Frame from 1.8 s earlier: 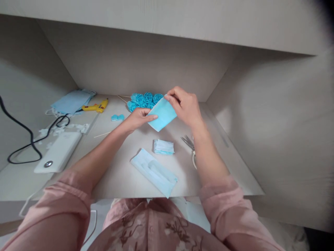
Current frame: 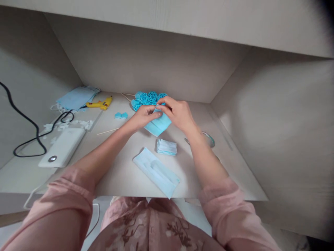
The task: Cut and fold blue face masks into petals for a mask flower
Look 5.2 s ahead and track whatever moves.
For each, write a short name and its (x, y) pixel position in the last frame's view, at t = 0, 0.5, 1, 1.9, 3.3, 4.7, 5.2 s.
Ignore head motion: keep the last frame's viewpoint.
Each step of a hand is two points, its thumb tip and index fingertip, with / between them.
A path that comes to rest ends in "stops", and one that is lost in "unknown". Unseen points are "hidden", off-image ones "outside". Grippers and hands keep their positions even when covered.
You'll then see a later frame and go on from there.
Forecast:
blue face mask piece: (158, 124) (149, 101) (146, 104) (161, 120) (157, 125) (157, 124) (172, 111)
left hand: (165, 113)/(162, 115) (146, 91)/(147, 95) (140, 92)/(139, 102) (164, 110)/(157, 115) (165, 114)/(161, 115) (164, 109)/(157, 117) (167, 116)/(157, 122)
right hand: (158, 106)/(157, 105) (153, 114)/(157, 116) (144, 121)/(155, 125) (162, 102)/(164, 106) (156, 105)/(159, 110) (156, 104)/(159, 110) (179, 90)/(180, 98)

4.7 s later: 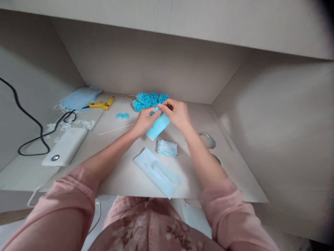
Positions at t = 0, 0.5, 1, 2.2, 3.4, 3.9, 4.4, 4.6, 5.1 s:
blue face mask piece: (158, 125) (173, 112) (171, 112) (168, 116) (170, 114) (164, 116) (163, 114) (161, 117) (167, 109)
left hand: (165, 110)/(158, 118) (167, 116)/(158, 122) (167, 117)/(161, 121) (166, 115)/(158, 118) (163, 117)/(161, 117) (164, 111)/(164, 108) (163, 109)/(160, 111) (163, 111)/(160, 114) (162, 110)/(158, 111)
right hand: (157, 105)/(160, 111) (180, 91)/(180, 99) (177, 94)/(178, 100) (173, 97)/(173, 101) (175, 95)/(174, 101) (167, 100)/(166, 104) (169, 96)/(166, 108) (160, 104)/(166, 110) (173, 94)/(175, 102)

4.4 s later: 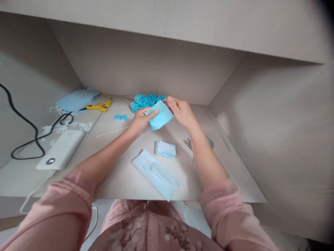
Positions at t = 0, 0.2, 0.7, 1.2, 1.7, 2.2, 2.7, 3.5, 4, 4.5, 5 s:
blue face mask piece: (161, 116) (159, 119) (165, 110) (166, 109) (162, 109) (164, 107) (165, 106) (158, 113) (159, 112) (154, 107) (161, 113)
left hand: (161, 110)/(158, 113) (161, 112)/(158, 115) (160, 112)/(156, 113) (158, 110)/(156, 110) (156, 107)/(153, 107) (157, 105)/(154, 108) (155, 105)/(152, 109) (158, 107)/(156, 109) (159, 107)/(160, 107) (151, 102)/(152, 104) (159, 108)/(159, 112)
right hand: (166, 98)/(164, 109) (158, 105)/(164, 111) (170, 95)/(172, 103) (171, 93)/(174, 101) (165, 100)/(167, 105) (170, 94)/(169, 102) (172, 93)/(171, 95) (157, 106)/(160, 113) (158, 103)/(159, 110) (158, 110)/(158, 103) (159, 102)/(160, 107)

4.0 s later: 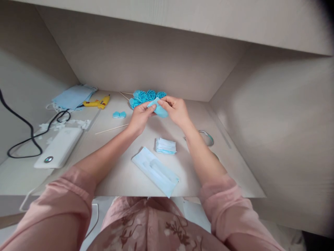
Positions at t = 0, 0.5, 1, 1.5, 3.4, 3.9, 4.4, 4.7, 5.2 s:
blue face mask piece: (159, 108) (154, 103) (160, 110) (165, 104) (145, 105) (146, 107) (150, 109) (155, 120) (158, 120)
left hand: (159, 104)/(159, 103) (151, 98)/(152, 100) (159, 104)/(159, 108) (159, 104)/(158, 105) (142, 93)/(142, 96) (144, 94)/(143, 96) (149, 97)/(147, 102) (158, 102)/(156, 106) (161, 107)/(157, 106)
right hand: (158, 100)/(159, 107) (157, 106)/(157, 99) (159, 98)/(160, 103) (176, 87)/(174, 94) unknown

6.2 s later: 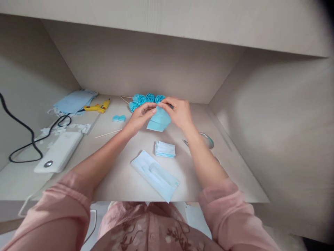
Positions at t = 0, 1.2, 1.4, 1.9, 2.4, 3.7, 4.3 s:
blue face mask piece: (159, 120) (142, 111) (142, 111) (138, 98) (131, 97) (144, 106) (144, 106)
white-handled scissors: (186, 144) (200, 157) (197, 156) (176, 141) (150, 134) (156, 131) (155, 132)
left hand: (157, 110)/(157, 107) (138, 100)/(141, 105) (139, 101)/(138, 110) (129, 90)/(132, 94) (122, 94)/(125, 93) (134, 100)/(138, 101) (135, 100)/(139, 101)
right hand: (159, 102)/(158, 107) (202, 160)/(199, 152) (199, 165)/(197, 156) (177, 137)/(167, 137) (156, 129)/(144, 133) (157, 123)/(149, 128) (160, 125)/(150, 131)

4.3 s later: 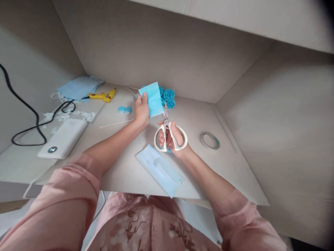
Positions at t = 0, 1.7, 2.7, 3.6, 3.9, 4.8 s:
blue face mask piece: (152, 99) (154, 96) (152, 94) (151, 95) (146, 91) (146, 92)
left hand: (144, 92)/(148, 93) (148, 87)/(150, 91) (146, 87)/(150, 90) (143, 87)/(147, 91) (139, 84)/(143, 88) (139, 82)/(143, 92)
right hand: (172, 120)/(159, 125) (162, 124)/(158, 123) (177, 114)/(156, 125) (170, 120)/(149, 133) (174, 123)/(152, 131) (181, 115)/(158, 123)

